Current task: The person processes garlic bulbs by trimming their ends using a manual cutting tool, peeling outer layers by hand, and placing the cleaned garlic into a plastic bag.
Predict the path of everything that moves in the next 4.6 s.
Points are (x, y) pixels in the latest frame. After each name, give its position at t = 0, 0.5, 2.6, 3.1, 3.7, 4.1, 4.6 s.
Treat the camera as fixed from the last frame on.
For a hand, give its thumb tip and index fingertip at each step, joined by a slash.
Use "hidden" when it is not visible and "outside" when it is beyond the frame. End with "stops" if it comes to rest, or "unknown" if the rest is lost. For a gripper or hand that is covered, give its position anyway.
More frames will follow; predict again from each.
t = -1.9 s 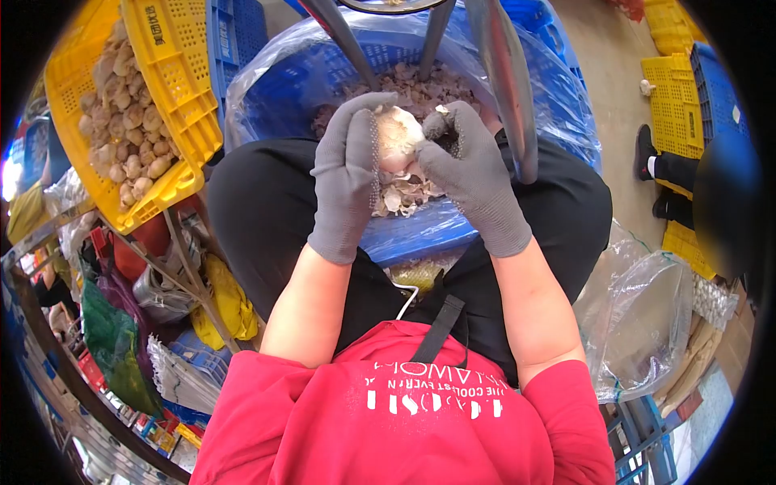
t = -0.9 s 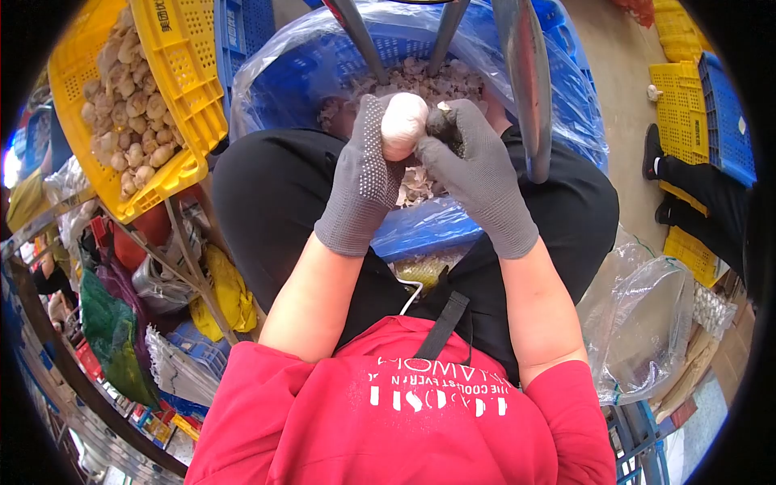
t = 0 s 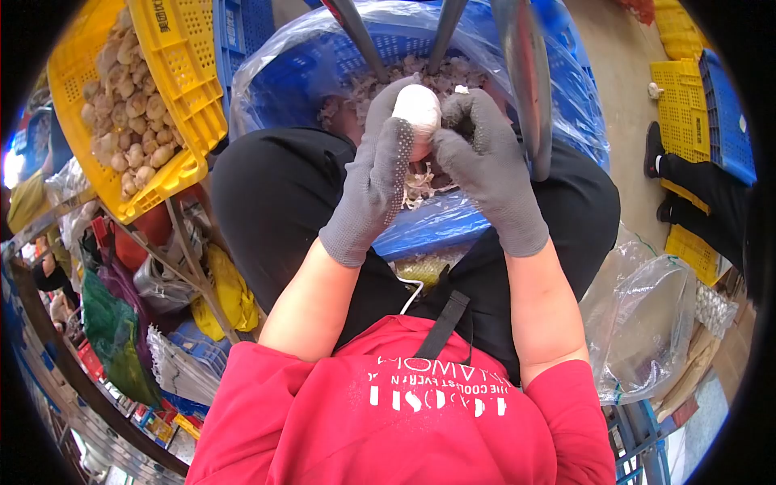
garlic bulb with stem: (415, 119) (420, 124) (388, 115) (409, 127) (404, 117) (405, 119) (397, 126)
left hand: (392, 120)/(411, 84) (409, 130)/(421, 87) (407, 153)/(397, 105) (431, 157)/(414, 94) (404, 136)/(399, 99) (362, 125)/(405, 100) (425, 149)/(405, 105)
right hand: (433, 137)/(441, 129) (440, 135)/(447, 136) (455, 117)/(449, 112) (421, 143)/(433, 106) (451, 114)/(444, 110) (439, 125)/(446, 115) (418, 148)/(432, 133)

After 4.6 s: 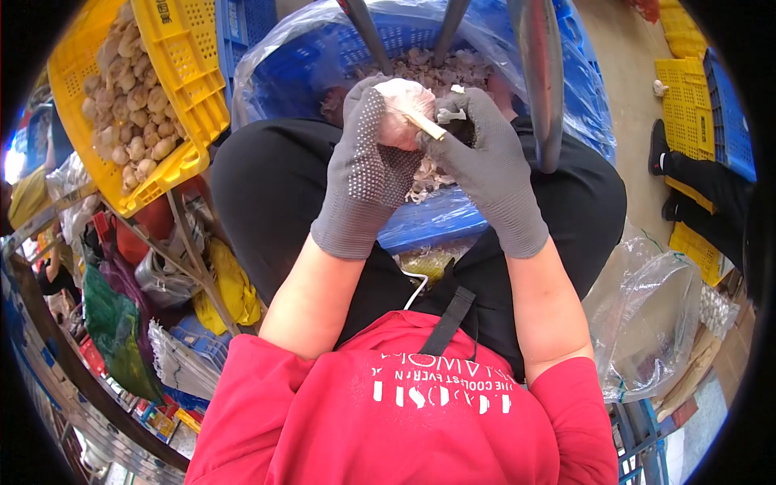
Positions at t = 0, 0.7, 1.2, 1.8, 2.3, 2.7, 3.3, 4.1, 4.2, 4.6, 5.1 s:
garlic bulb with stem: (404, 114) (412, 111) (401, 105) (381, 103) (397, 106) (408, 103) (406, 105) (413, 114) (396, 107) (383, 106) (388, 128)
left hand: (432, 137)/(412, 92) (434, 132)/(399, 77) (437, 120)/(389, 68) (330, 86)/(380, 68) (387, 108)/(393, 76) (414, 111)/(417, 91) (436, 127)/(377, 60) (422, 131)/(391, 70) (401, 119)/(385, 68) (413, 129)/(404, 93) (432, 144)/(427, 112)
right hand: (425, 136)/(440, 121) (438, 125)/(446, 113) (452, 119)/(456, 109) (449, 104)/(444, 91) (428, 131)/(421, 116) (439, 125)/(437, 111) (451, 120)/(452, 77) (454, 110)/(454, 105) (455, 107)/(453, 112) (443, 128)/(447, 78) (416, 174)/(402, 162)

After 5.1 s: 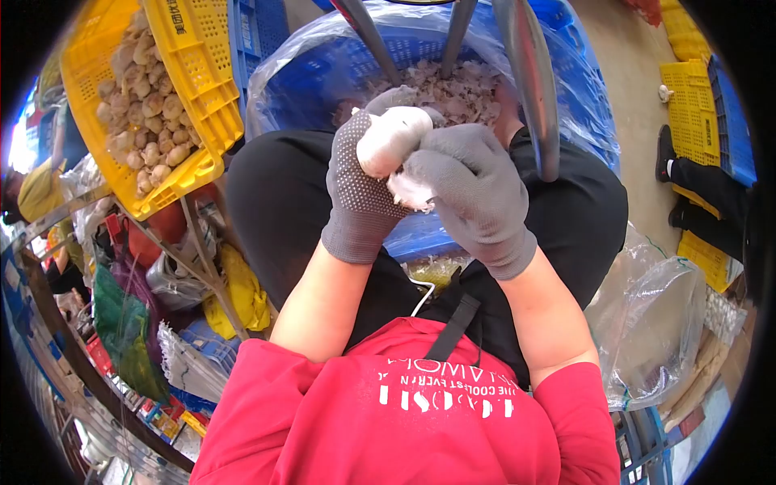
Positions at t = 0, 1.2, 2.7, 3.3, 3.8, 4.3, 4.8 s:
garlic bulb with stem: (393, 141) (415, 123) (424, 138) (413, 122) (410, 121) (417, 129) (421, 135)
left hand: (435, 156)/(430, 125) (402, 127)/(409, 92) (390, 119)/(428, 120) (378, 120)/(416, 124) (429, 136)/(391, 81) (436, 156)/(404, 93) (441, 160)/(415, 98)
right hand: (419, 184)/(405, 173) (440, 132)/(438, 126) (402, 153)/(421, 101) (445, 115)/(430, 102) (456, 119)/(444, 99) (442, 132)/(445, 114) (454, 133)/(446, 126)

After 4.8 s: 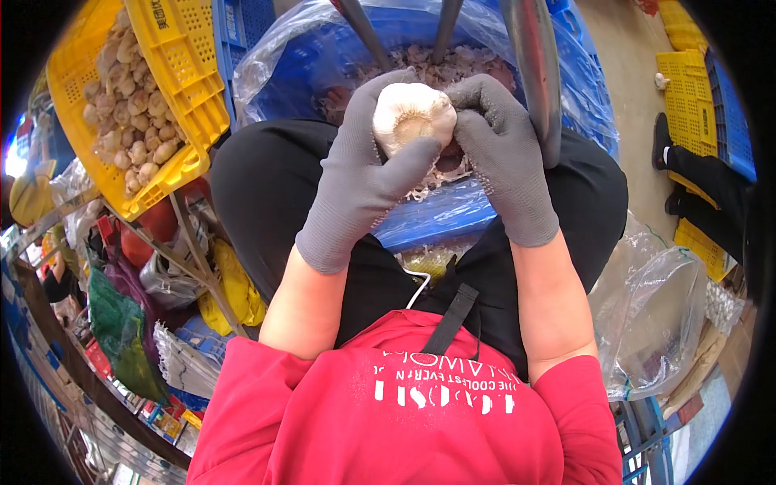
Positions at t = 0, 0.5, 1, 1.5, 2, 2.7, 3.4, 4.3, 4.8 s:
garlic bulb with stem: (413, 119) (424, 121) (409, 120) (405, 129) (413, 137) (417, 138) (411, 125) (386, 140) (400, 147)
left hand: (435, 145)/(405, 81) (442, 157)/(423, 85) (443, 164)/(415, 79) (447, 173)/(415, 88) (451, 184)/(430, 97) (418, 130)/(424, 99) (399, 114)/(405, 89) (411, 126)/(399, 97) (411, 122)/(406, 99)
right hand: (448, 117)/(440, 110) (460, 97)/(447, 97) (438, 128)/(439, 114) (438, 140)/(440, 134) (442, 138)/(444, 132) (449, 125)/(447, 127) (441, 143)/(437, 117) (447, 111)/(450, 107) (421, 147)/(428, 126)

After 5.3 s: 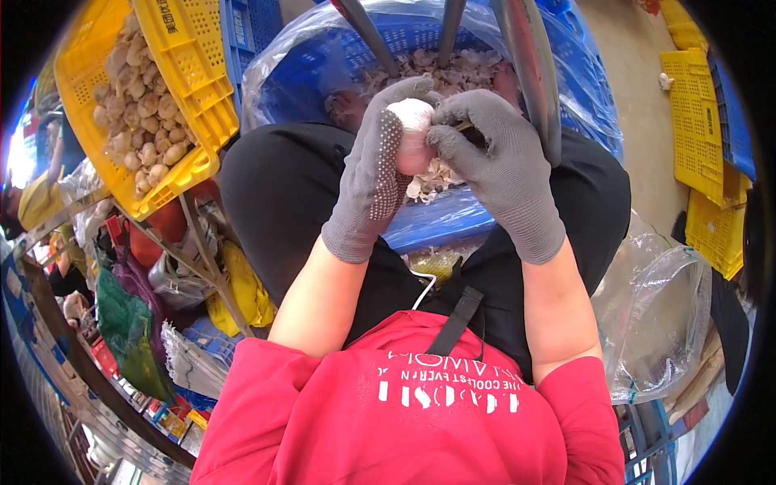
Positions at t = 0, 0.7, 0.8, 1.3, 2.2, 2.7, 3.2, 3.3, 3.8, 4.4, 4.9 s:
left hand: (407, 118)/(421, 94) (423, 140)/(434, 91) (425, 136)/(437, 91) (429, 149)/(434, 95) (418, 138)/(411, 83) (430, 150)/(416, 82) (415, 153)/(419, 81) (413, 151)/(424, 85) (402, 132)/(434, 94) (428, 145)/(422, 90) (450, 166)/(426, 91)
right hand: (436, 137)/(439, 118) (440, 139)/(438, 115) (442, 138)/(441, 114) (446, 144)/(438, 123) (455, 140)/(449, 133) (447, 140)/(447, 132) (445, 140)/(442, 119) (447, 144)/(442, 123) (453, 156)/(454, 138) (446, 145)/(447, 139) (450, 140)/(455, 135)

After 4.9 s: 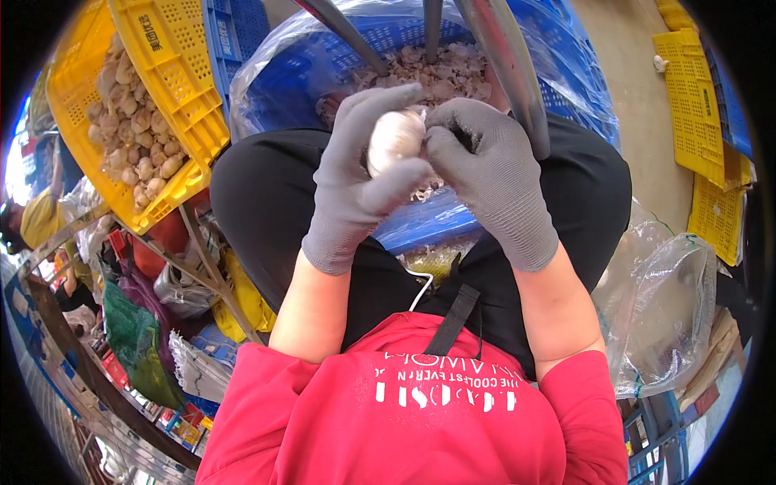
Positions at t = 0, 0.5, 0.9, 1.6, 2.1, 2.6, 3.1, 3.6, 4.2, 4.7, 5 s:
garlic bulb with stem: (396, 142) (387, 137) (377, 145) (360, 129) (383, 153) (386, 161) (367, 151) (393, 128) (394, 115) (401, 139) (385, 133)
left hand: (429, 166)/(399, 90) (401, 159)/(380, 99) (375, 147)/(372, 105) (345, 121)/(346, 91) (359, 147)/(374, 111) (362, 155)/(387, 122) (313, 126)/(364, 112) (397, 146)/(390, 107) (415, 149)/(370, 78) (416, 165)/(405, 116) (408, 156)/(376, 101)
right hand: (429, 139)/(435, 133) (414, 140)/(419, 142) (410, 147)/(409, 152) (422, 130)/(425, 124) (407, 151)/(421, 141) (412, 150)/(427, 147) (401, 143)/(406, 128) (415, 128)/(411, 106) (425, 128)/(428, 107) (435, 135)/(430, 119) (422, 150)/(413, 137)

